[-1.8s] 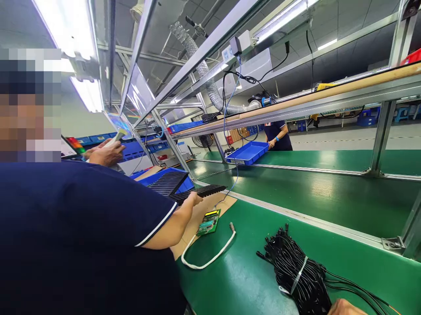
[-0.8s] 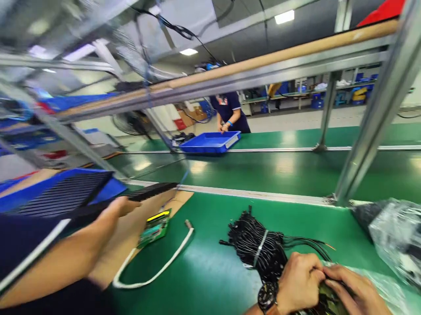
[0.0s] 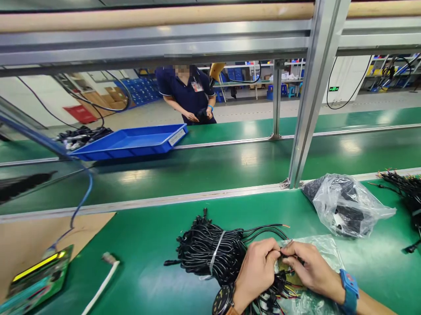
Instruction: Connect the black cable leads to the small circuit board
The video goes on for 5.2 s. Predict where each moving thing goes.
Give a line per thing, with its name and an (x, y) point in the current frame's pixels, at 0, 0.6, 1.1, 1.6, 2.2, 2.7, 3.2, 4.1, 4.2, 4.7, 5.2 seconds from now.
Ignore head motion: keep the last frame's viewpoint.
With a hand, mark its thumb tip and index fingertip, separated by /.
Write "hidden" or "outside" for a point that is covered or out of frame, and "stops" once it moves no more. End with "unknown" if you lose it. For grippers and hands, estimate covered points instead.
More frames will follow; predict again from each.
small black connector: hidden hidden hidden hidden hidden hidden hidden (331, 211) (330, 211) (321, 217) hidden
left hand: (276, 252)/(277, 263) (274, 256)/(275, 265) (276, 253)/(277, 261) (275, 255)/(273, 269) (275, 252)/(273, 266) (274, 257)/(278, 266) (265, 245)/(271, 249) (265, 240)/(273, 233) (266, 239)/(273, 238) (272, 241)/(276, 245) (272, 262)/(274, 269)
right hand: (285, 258)/(283, 264) (284, 256)/(282, 261) (284, 255)/(280, 254) (282, 257)/(280, 264) (282, 256)/(281, 259) unknown

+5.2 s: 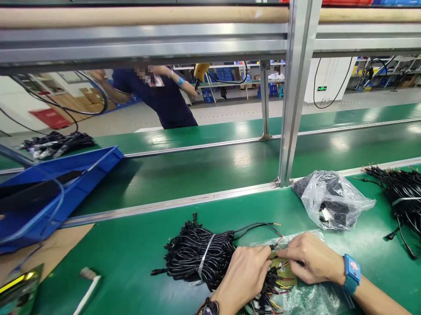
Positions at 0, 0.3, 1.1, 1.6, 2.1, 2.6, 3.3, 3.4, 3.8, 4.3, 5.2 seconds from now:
small black connector: hidden hidden hidden (287, 229) (286, 229) (284, 240) (280, 244) (279, 245) stops
black cable lead: (272, 255) (273, 258) (272, 255) (269, 250) (271, 242) (277, 247) (267, 258) stops
left hand: (264, 261)/(265, 268) (264, 259)/(264, 270) (265, 257)/(261, 268) (271, 254)/(274, 248) (270, 249)/(272, 247) (274, 254)/(277, 255) (275, 250)/(274, 264) (274, 250)/(275, 264) (274, 250)/(275, 264) (274, 250)/(277, 264) (272, 251)/(274, 262)
right hand: (293, 262)/(280, 263) (293, 255)/(280, 253) (293, 247)/(280, 243) (288, 231)/(283, 228) (285, 232)/(283, 233) (284, 241)/(281, 240) (283, 242)/(280, 245) (282, 243)/(279, 245) (281, 246)/(278, 247) (281, 246)/(279, 247) (280, 248)/(278, 251)

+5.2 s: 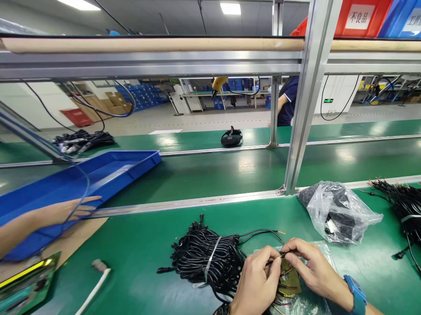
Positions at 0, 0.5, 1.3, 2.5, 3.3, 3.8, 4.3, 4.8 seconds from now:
small black connector: (283, 255) (281, 255) (279, 258) (278, 257) (280, 258) (281, 264) stops
black cable lead: (270, 263) (271, 260) (275, 259) (275, 258) (276, 259) (278, 264) stops
left hand: (277, 258)/(279, 270) (277, 265)/(281, 257) (271, 258)/(274, 269) (274, 257)/(272, 269) (276, 259)/(276, 268) (272, 265)/(272, 271) (271, 268)/(273, 273) (269, 264)/(272, 272)
right hand: (286, 255)/(283, 259) (287, 257)/(282, 258) (283, 262)/(281, 266) (281, 263)/(280, 264) (284, 264)/(282, 261) (288, 272)/(288, 269) (285, 273)/(285, 274) (288, 271)/(285, 269)

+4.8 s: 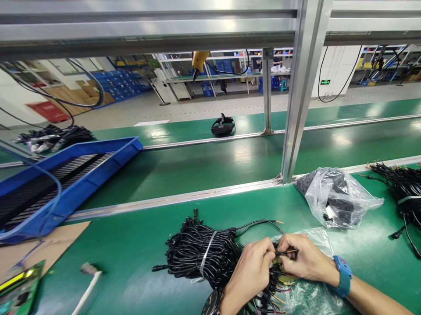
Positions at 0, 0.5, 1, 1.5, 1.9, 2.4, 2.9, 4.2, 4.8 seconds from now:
small black connector: (277, 254) (278, 255) (273, 246) hidden hidden hidden hidden hidden hidden
black cable lead: (276, 254) (276, 255) (268, 247) hidden hidden hidden hidden hidden hidden
left hand: (267, 254)/(270, 262) (268, 255)/(272, 261) (270, 258)/(267, 276) (265, 249)/(271, 254) (263, 266)/(268, 272) (258, 247)/(264, 253) (261, 245)/(267, 249) (267, 257)/(272, 261) (265, 256)/(268, 266)
right hand: (287, 260)/(283, 258) (285, 261)/(282, 261) (314, 213)/(320, 227) (331, 200)/(331, 206) (326, 207)/(323, 208) (326, 206)/(321, 204) (327, 203)/(324, 207) (284, 259)/(283, 260) (286, 257)/(284, 258)

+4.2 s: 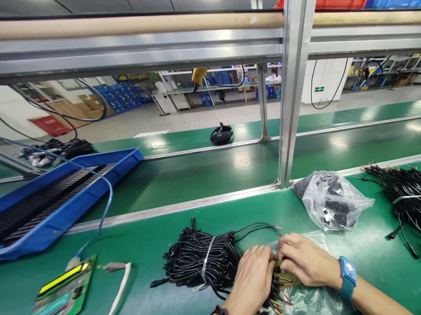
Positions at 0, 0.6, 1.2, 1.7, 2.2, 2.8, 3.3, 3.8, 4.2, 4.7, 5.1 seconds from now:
small black connector: hidden hidden hidden (289, 238) (282, 244) (281, 245) (280, 246) (280, 247) (278, 247) (275, 256) (274, 251)
left hand: (266, 262)/(271, 267) (264, 261)/(267, 271) (265, 261)/(268, 266) (269, 263)/(272, 263) (275, 254)/(279, 257) (271, 250)/(275, 258) (271, 250)/(274, 259) (273, 252)/(277, 262) (270, 254)/(272, 252) (267, 256)/(270, 264) (268, 257)/(271, 260)
right hand: (282, 262)/(281, 264) (284, 260)/(282, 262) (283, 263)/(281, 265) (291, 236)/(289, 242) (282, 245)/(279, 243) (282, 243)/(278, 244) (283, 242)/(278, 247) (283, 247)/(279, 251) (283, 250)/(279, 251) (278, 259)/(275, 264) (280, 256)/(278, 256)

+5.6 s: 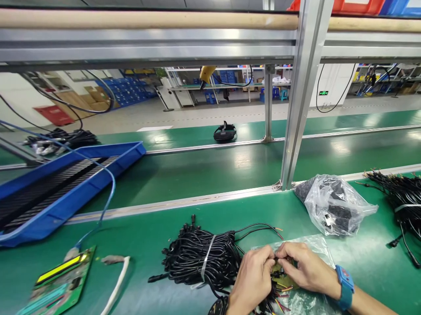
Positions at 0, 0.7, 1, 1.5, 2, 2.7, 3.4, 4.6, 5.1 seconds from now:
left hand: (267, 262)/(269, 270) (266, 261)/(269, 267) (265, 263)/(270, 269) (266, 261)/(268, 269) (264, 262)/(268, 269) (266, 267)/(267, 272) (263, 267)/(267, 273) (262, 241)/(273, 222) (265, 246)/(271, 253)
right hand: (281, 261)/(281, 267) (282, 264)/(280, 264) (281, 263)/(280, 268) (278, 265)/(275, 265) (283, 261)/(277, 259) (282, 268)/(279, 268) (280, 267)/(276, 269) (323, 216)/(322, 214) (330, 217)/(325, 217)

